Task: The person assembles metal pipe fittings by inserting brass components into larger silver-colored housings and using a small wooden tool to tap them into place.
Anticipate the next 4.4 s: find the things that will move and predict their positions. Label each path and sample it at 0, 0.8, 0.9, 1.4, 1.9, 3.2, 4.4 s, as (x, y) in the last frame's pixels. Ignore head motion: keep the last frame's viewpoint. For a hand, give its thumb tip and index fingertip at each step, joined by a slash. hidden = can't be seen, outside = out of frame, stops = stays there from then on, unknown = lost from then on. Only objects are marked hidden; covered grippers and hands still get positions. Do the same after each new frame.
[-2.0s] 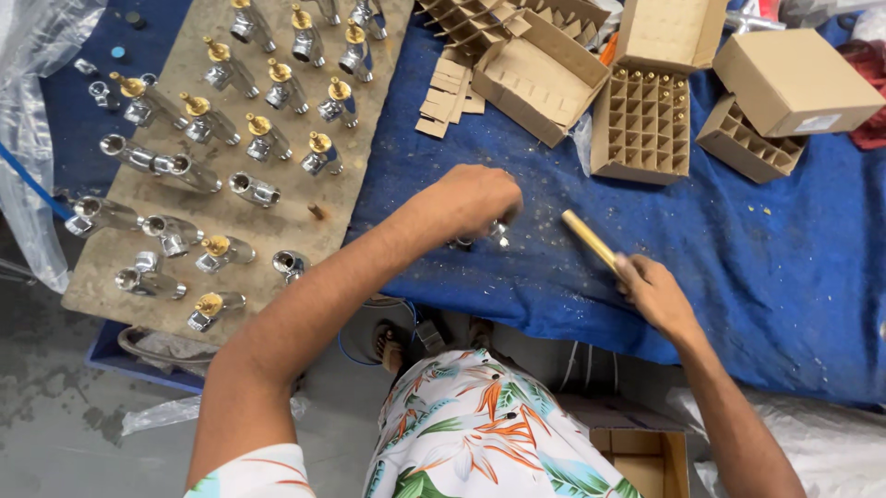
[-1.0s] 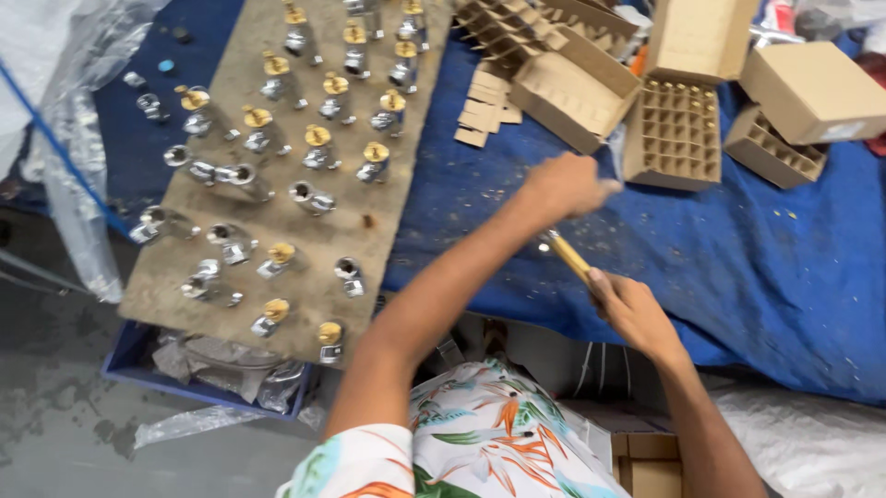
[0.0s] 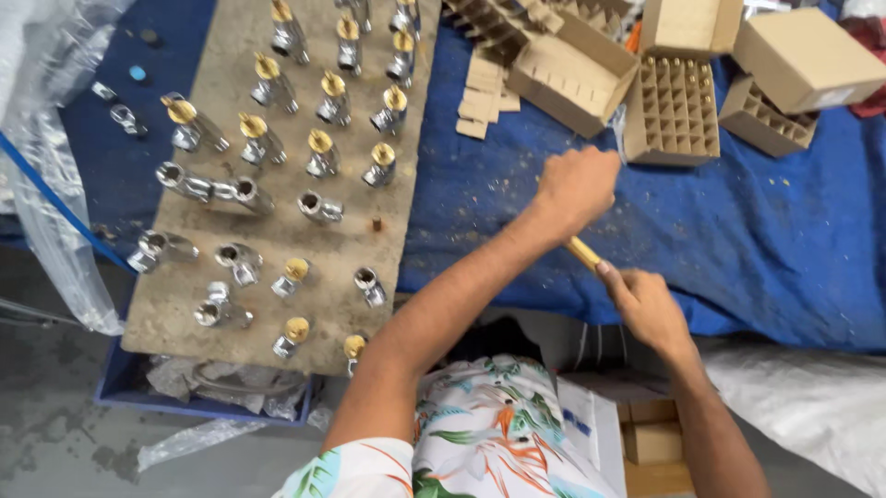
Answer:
brass-colored rod tool: (595, 263) (657, 235) (654, 228) (655, 211) (651, 212) (673, 221) (673, 221)
chrome valve housing with brass insert: hidden (558, 203) (551, 170) (376, 230) (386, 223) (379, 224) (379, 224)
chrome valve housing: (321, 208) (321, 208) (321, 208) hidden hidden (504, 331) (568, 301)
left hand: (599, 185)/(598, 177) (574, 221)/(560, 191) (557, 169)/(551, 152) (378, 243)/(367, 215) (366, 230)/(371, 190) (491, 340)/(481, 314) (574, 311)/(548, 280)
right hand: (602, 267)/(620, 305) (654, 250)/(669, 262) (650, 243)/(669, 249) (658, 217)/(666, 221) (651, 220)/(663, 218) (675, 91)/(680, 85) (593, 305)/(602, 279)

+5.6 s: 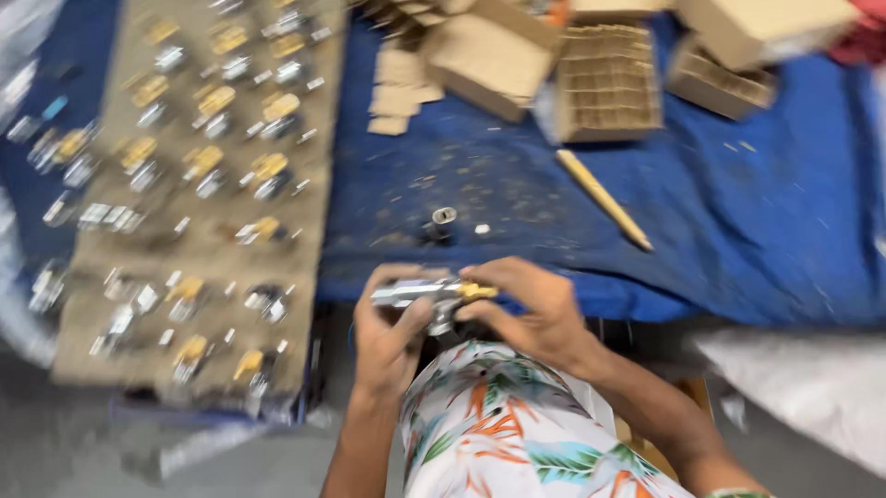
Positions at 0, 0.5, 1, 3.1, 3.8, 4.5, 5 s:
brass-colored rod tool: (604, 199) (604, 199) (604, 199) (577, 194) (481, 256) (473, 229) (472, 229)
chrome valve housing: (419, 296) (394, 278) (407, 256) (381, 188) (429, 206) (415, 189) (407, 192)
brass valve cartridge: (475, 292) (498, 283) (522, 274) hidden hidden hidden hidden
left hand: (428, 305)/(416, 277) (385, 275)/(401, 259) (415, 261)/(412, 241) (397, 196)/(392, 191) (438, 212)/(447, 199) (422, 208)/(430, 196) (436, 164)/(420, 165)
right hand: (469, 316)/(472, 274) (500, 300)/(487, 274) (521, 300)/(513, 269) (573, 204)/(568, 224) (483, 264)/(489, 269) (472, 244)/(487, 263) (468, 240)/(488, 269)

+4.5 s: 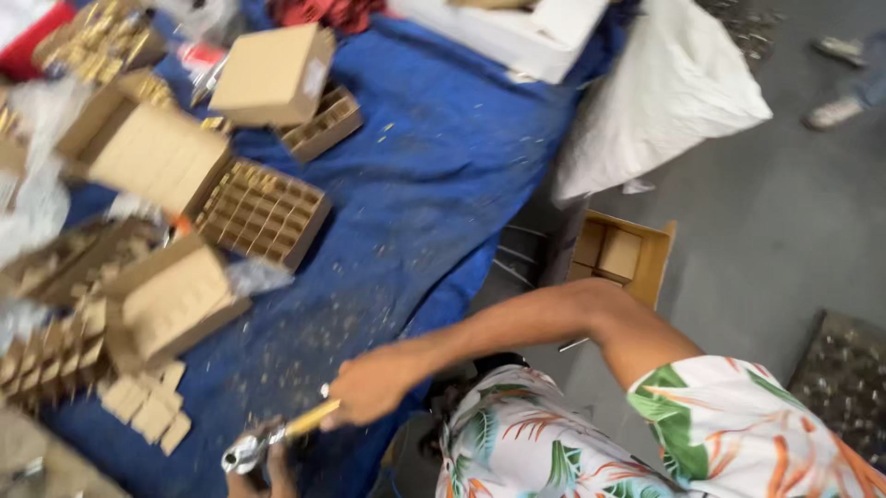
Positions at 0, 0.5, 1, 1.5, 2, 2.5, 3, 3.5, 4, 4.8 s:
brass-colored rod tool: (321, 414) (321, 416) (346, 387) (349, 383) (347, 377) (346, 376) (362, 311) (356, 323) stops
chrome valve housing: (252, 451) (273, 435) (276, 413) (287, 403) (270, 381) (234, 434) outside outside outside outside
left hand: (273, 454)/(270, 436) (262, 394)/(259, 404) (242, 355)/(256, 357) (287, 321)/(258, 318) (277, 323)/(252, 318) (195, 400)/(220, 392) (228, 487)/(197, 475) outside outside outside
right hand: (328, 429)/(364, 409) (323, 431)/(370, 412) (364, 394)/(387, 369) (362, 392)/(403, 365) (357, 392)/(403, 368) (364, 388)/(397, 364) (378, 318)/(391, 294) (382, 298)/(388, 293) (389, 300)/(398, 296) (394, 289)/(399, 284)

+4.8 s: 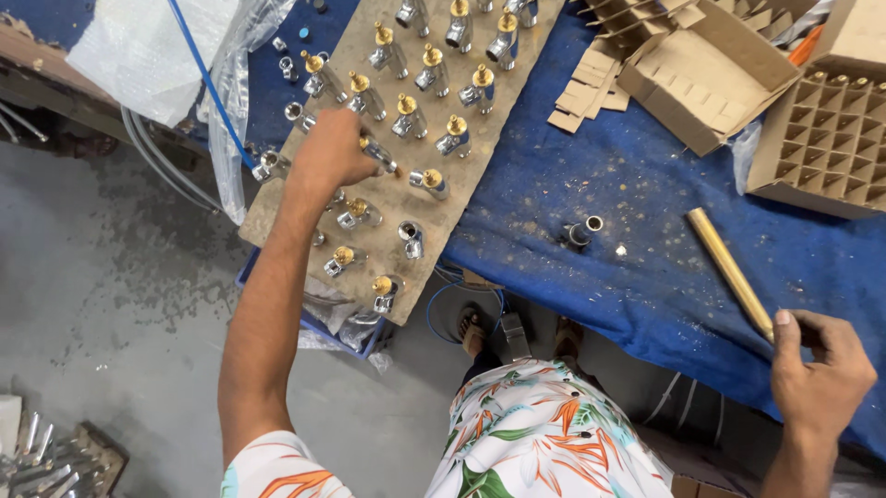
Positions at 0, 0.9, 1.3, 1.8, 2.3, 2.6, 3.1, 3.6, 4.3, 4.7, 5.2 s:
brass-colored rod tool: (734, 279) (734, 279) (734, 279) (734, 279) (734, 279) (734, 279) (734, 279) (734, 279) (734, 279) (736, 280) (713, 271)
chrome valve housing: (377, 154) (390, 167) stops
chrome valve housing: hidden hidden hidden (321, 141) (419, 223) (516, 303) (542, 299) (541, 327) (567, 309) (590, 215) (621, 230)
brass valve cartridge: (363, 142) (389, 158) stops
brass valve cartridge: hidden hidden hidden hidden hidden outside (676, 280) (588, 327) (628, 318) hidden hidden
left hand: (374, 168)/(365, 145) (348, 147)/(348, 126) (347, 154)/(343, 124) (317, 159)/(325, 127) (256, 231)/(244, 198) (476, 295)/(504, 269) (551, 320)/(546, 283) (569, 331)/(565, 310) (594, 326)/(595, 293) (602, 233)/(602, 205) (609, 222)/(625, 226)
right hand: (785, 320)/(791, 324) (781, 314)/(784, 316) (813, 331)/(820, 335) (833, 266)/(841, 263) (881, 124)/outside outside (680, 291)/(684, 262) (599, 335)/(590, 315) (650, 301)/(619, 345) (753, 301)/(775, 296) (730, 293)/(731, 325)

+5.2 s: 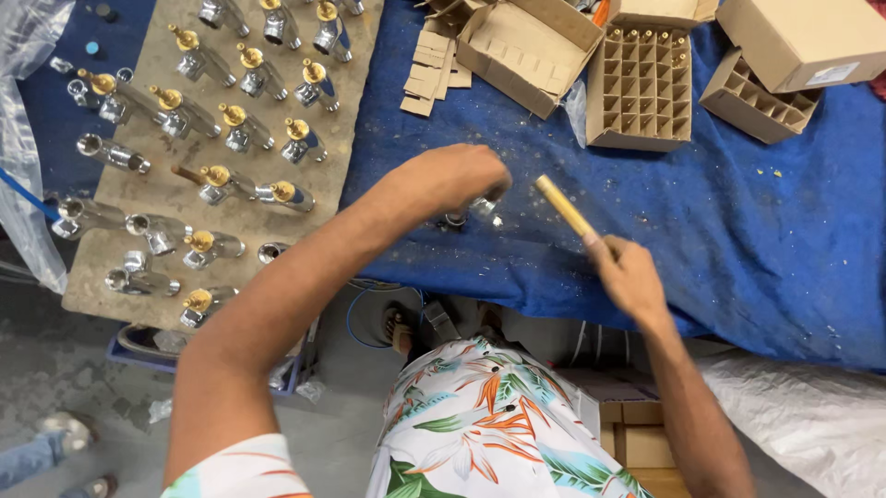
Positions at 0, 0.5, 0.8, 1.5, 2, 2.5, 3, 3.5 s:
brass-colored rod tool: (574, 221) (533, 251) (528, 238) (547, 238) (553, 244) (549, 239) (617, 208) (612, 216)
chrome valve housing: (483, 203) (485, 207) (476, 207) hidden hidden hidden (479, 180) (132, 152)
left hand: (475, 197)/(490, 198) (462, 203)/(486, 198) (466, 207)/(482, 204) (574, 148)/(562, 138) (565, 140)/(563, 140) (588, 128)/(568, 131) (498, 199)/(497, 164) (185, 169)/(141, 137)
right hand: (590, 238)/(599, 264) (552, 268)/(564, 301) (544, 251)/(562, 272) (551, 243)/(569, 276) (547, 248)/(574, 277) (552, 248)/(575, 282) (620, 229)/(643, 241) (650, 226)/(658, 220)

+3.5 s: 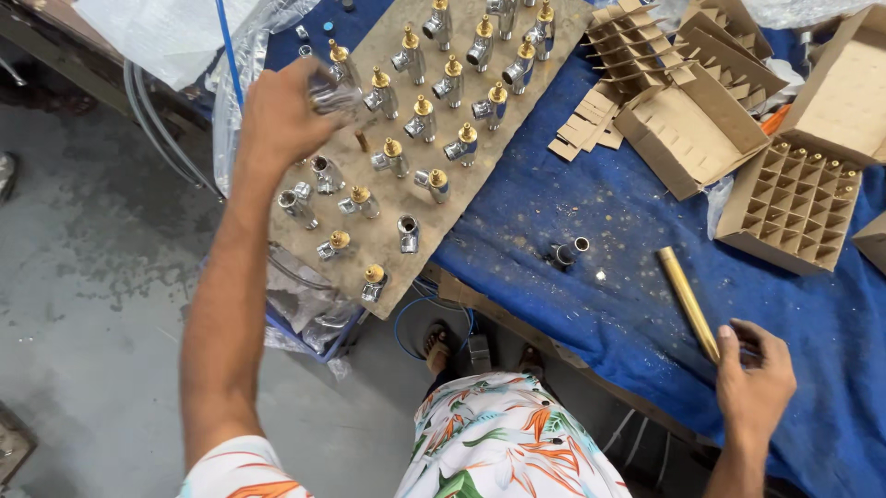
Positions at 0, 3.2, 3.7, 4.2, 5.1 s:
chrome valve housing: (334, 94) (344, 122) stops
chrome valve housing: (313, 95) (313, 95) (312, 100) (311, 105) (491, 273)
left hand: (352, 123)/(334, 88) outside (313, 131)/(305, 72) (319, 121)/(308, 88) (474, 270)/(482, 264)
right hand: (727, 330)/(737, 328) (455, 395)/(448, 372) (626, 341)/(631, 325) (791, 194)/(806, 186) (794, 152)/(802, 149)

